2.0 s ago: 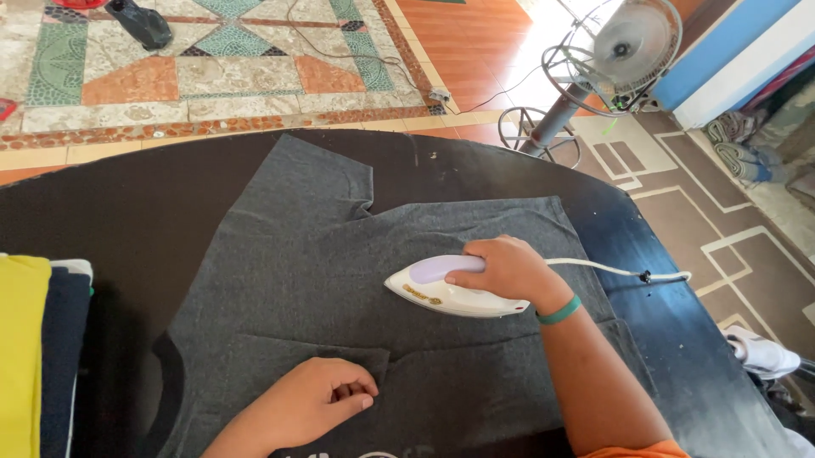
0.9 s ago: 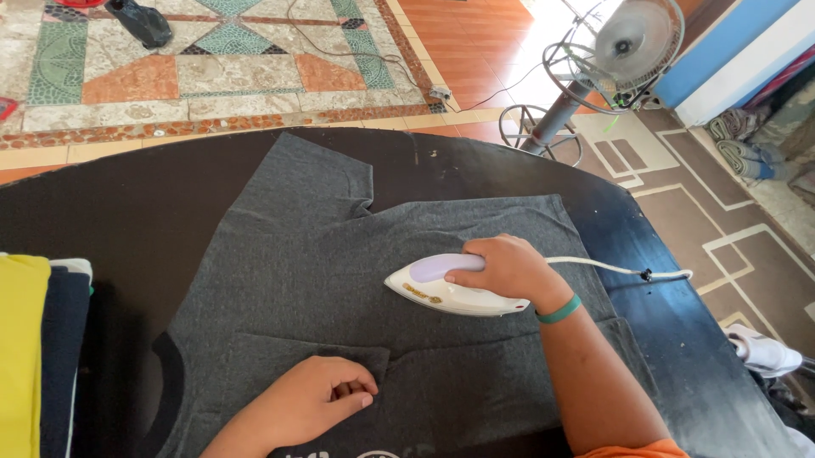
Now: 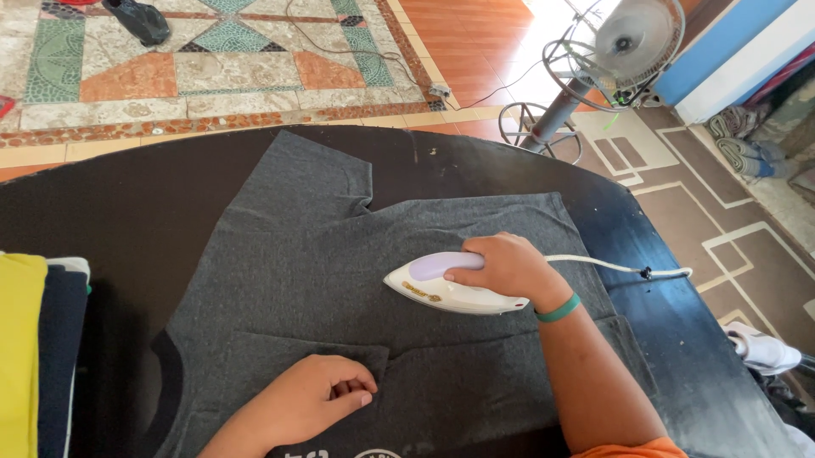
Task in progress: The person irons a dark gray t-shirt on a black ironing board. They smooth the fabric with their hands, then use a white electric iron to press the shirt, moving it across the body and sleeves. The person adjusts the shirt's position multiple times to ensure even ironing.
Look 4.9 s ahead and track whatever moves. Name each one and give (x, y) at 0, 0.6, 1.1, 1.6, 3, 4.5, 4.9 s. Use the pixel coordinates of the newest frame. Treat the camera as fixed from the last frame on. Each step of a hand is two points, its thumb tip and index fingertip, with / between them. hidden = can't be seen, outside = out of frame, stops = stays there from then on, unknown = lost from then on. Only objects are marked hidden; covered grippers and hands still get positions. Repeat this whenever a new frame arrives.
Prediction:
white and lilac electric iron: (456, 285) (454, 287) (449, 282) (443, 277) (506, 298) (511, 272) (389, 284)
left hand: (369, 393)/(377, 397) (368, 395)/(377, 399) (369, 396)/(376, 401) (367, 399)/(375, 390) (369, 396)/(375, 403) (373, 397)/(378, 401) (368, 411)/(376, 402)
right hand: (446, 273)/(485, 271) (447, 280)/(481, 274) (443, 268)/(483, 269) (436, 266)/(458, 258) (497, 290)/(527, 287) (509, 272)/(522, 257) (390, 287)/(396, 260)

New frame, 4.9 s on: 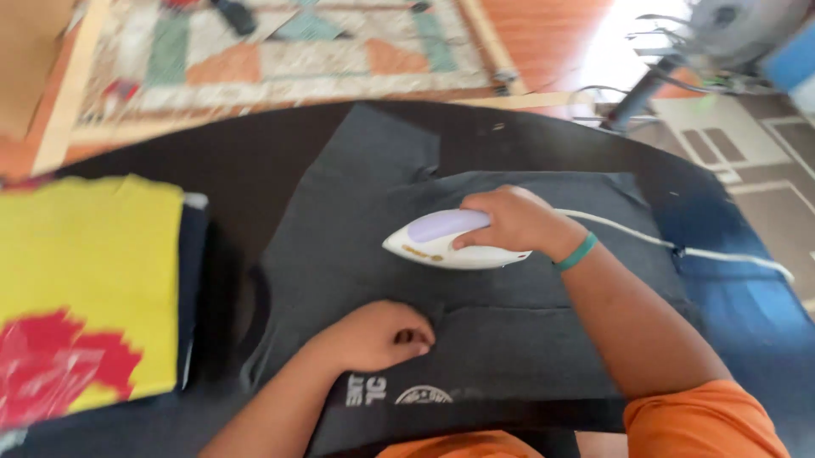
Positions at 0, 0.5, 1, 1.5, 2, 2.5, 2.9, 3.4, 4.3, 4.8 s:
white and lilac electric iron: (455, 240) (396, 230) (375, 245) (357, 217) (358, 215) (355, 218) (352, 217) (351, 225) (351, 231) (350, 232)
right hand: (455, 242)/(462, 219) (388, 223)/(404, 205) (366, 250)/(387, 229) (337, 210)/(362, 192) (337, 210)/(363, 198) (335, 216)/(355, 199) (334, 215)/(354, 198) (334, 227)/(362, 213) (336, 236)/(364, 217) (335, 236)/(364, 217)

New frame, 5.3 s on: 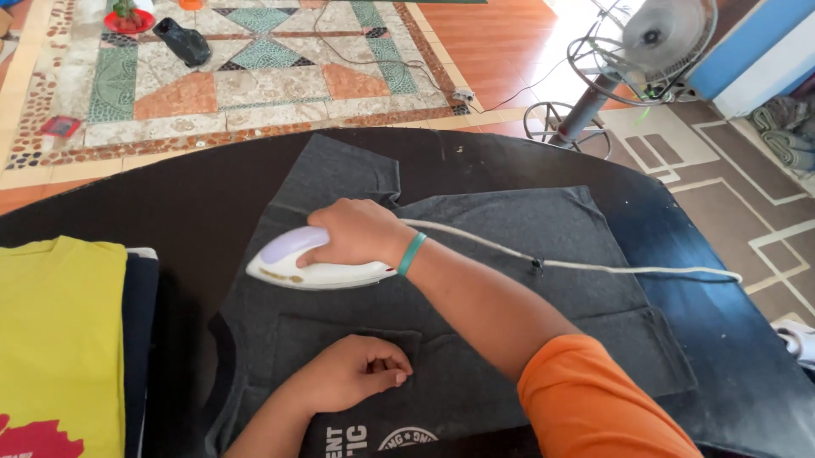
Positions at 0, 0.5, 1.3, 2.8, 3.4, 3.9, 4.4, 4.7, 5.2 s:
white and lilac electric iron: (318, 261) (400, 252) (580, 234) (647, 235) (648, 235) (648, 235) (650, 235) (651, 235) (627, 226)
left hand: (405, 371)/(413, 380) (403, 378)/(407, 375) (403, 361)/(411, 366) (413, 196)/(403, 208) (451, 199)/(442, 204) (445, 193)/(430, 198) (439, 192)/(417, 198) (415, 191)/(401, 202) (396, 190)/(396, 199)
right hand: (298, 265)/(317, 240) (383, 246)/(401, 229) (567, 208)/(594, 214) (642, 206)/(663, 220) (643, 206)/(665, 224) (645, 208)/(666, 225) (648, 208)/(668, 224) (644, 210)/(668, 226) (621, 209)/(644, 210)

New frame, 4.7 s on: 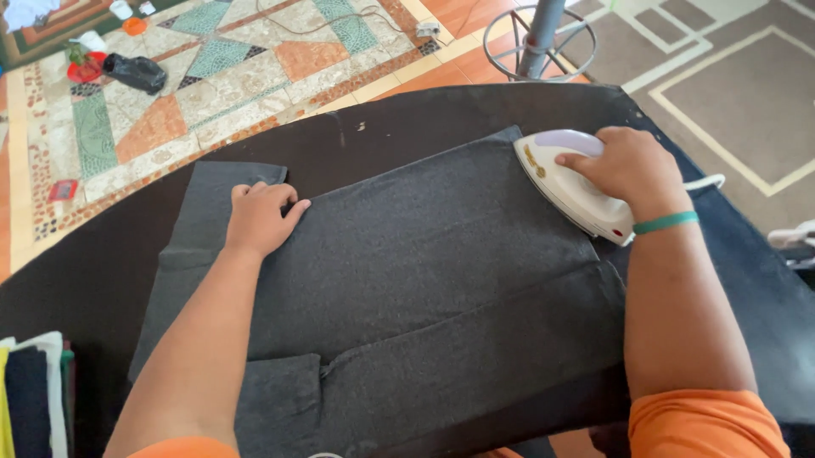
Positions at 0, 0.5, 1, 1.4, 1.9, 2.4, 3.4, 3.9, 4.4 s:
white and lilac electric iron: (576, 182) (525, 189) (377, 224) (407, 211) (501, 193) (540, 184) (547, 184) (456, 239) (515, 187)
left hand: (305, 200)/(292, 217) (286, 204)/(290, 214) (283, 204)/(286, 201) (284, 203)/(288, 201) (290, 204)/(291, 202) stops
right hand: (558, 156)/(599, 165) (506, 174)/(546, 162) (353, 219)/(375, 195) (381, 194)/(417, 180) (479, 171)/(520, 163) (517, 154)/(561, 148) (525, 160)/(566, 155) (436, 237)/(458, 216) (494, 166)/(529, 161)

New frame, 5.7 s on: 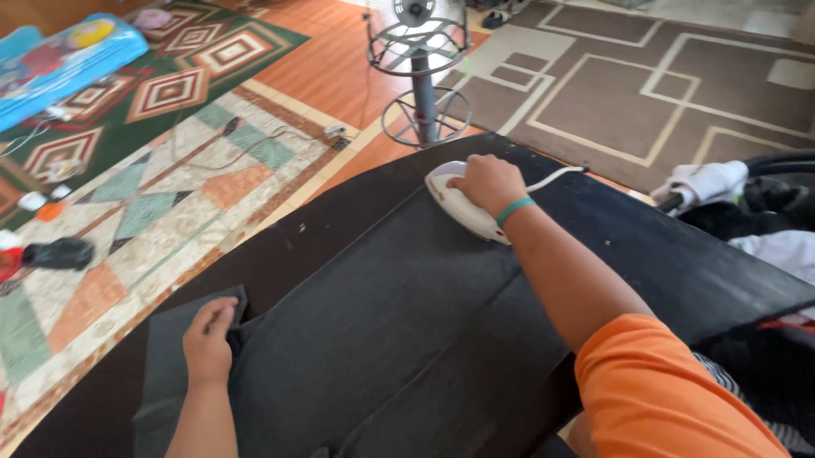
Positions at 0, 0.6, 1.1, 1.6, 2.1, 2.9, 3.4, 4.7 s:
white and lilac electric iron: (467, 201) (474, 205) (472, 204) (482, 204) (429, 321) (390, 299) (439, 241) (320, 352)
left hand: (227, 305)/(237, 301) (190, 361)/(175, 340) (184, 343)/(166, 320) outside outside outside outside outside
right hand: (446, 182)/(474, 178) (449, 182)/(486, 172) (450, 185)/(483, 177) (465, 198)/(500, 186) (448, 325)/(435, 294) (370, 296)/(397, 267) (416, 226)/(451, 213) (297, 362)/(313, 322)

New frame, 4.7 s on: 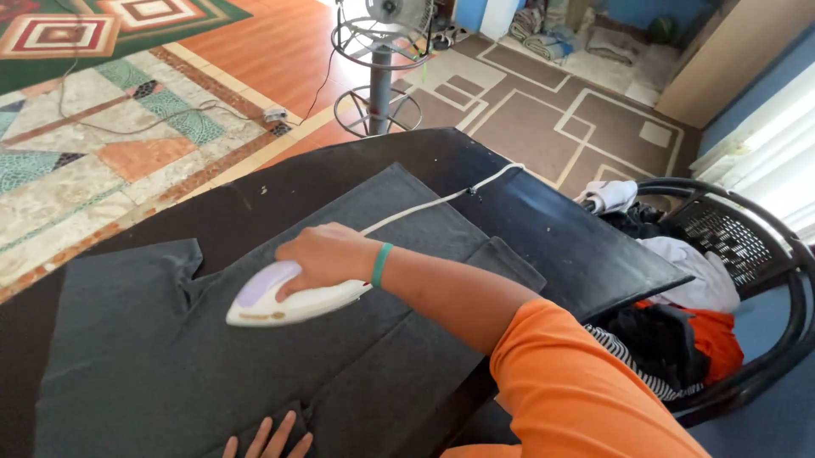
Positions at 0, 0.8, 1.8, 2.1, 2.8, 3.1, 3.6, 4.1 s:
white and lilac electric iron: (295, 295) (277, 300) (223, 337) (193, 380) (198, 392) (303, 336) (424, 254) (375, 303)
right hand: (275, 300)/(286, 268) (247, 298)/(280, 268) (204, 343)/(219, 312) (175, 387)/(187, 353) (168, 410)/(155, 370) (291, 337)/(292, 316) (426, 247)/(419, 239) (375, 292)/(356, 279)

